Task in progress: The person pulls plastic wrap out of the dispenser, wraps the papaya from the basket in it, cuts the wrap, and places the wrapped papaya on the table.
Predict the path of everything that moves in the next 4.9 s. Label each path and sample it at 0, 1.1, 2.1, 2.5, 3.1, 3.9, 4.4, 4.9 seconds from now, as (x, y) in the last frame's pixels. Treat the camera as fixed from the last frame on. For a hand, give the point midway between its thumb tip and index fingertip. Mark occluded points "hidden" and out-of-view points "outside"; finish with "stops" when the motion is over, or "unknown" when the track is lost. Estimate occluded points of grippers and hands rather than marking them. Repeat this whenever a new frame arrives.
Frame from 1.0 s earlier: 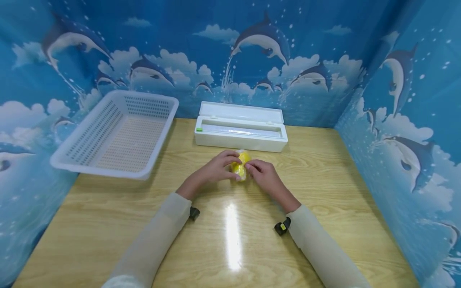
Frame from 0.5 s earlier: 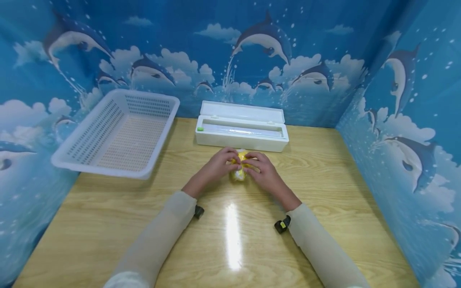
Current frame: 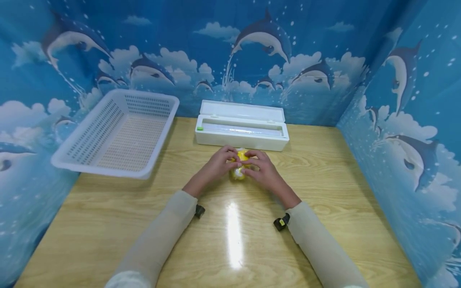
right hand: (241, 168) (243, 166) (243, 169) (243, 169) (242, 171) (239, 164) (242, 160) (245, 155)

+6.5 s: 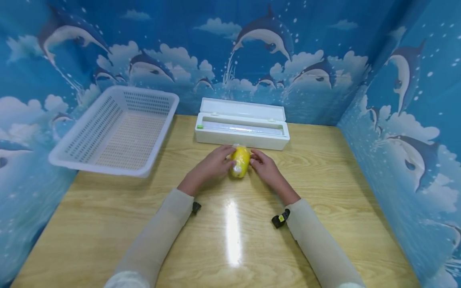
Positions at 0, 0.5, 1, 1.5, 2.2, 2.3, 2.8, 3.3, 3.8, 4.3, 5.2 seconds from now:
right hand: (250, 154) (247, 155) (245, 155) (247, 157) (246, 154) (247, 155) (248, 156) (248, 157) (246, 159) (244, 160) (242, 163)

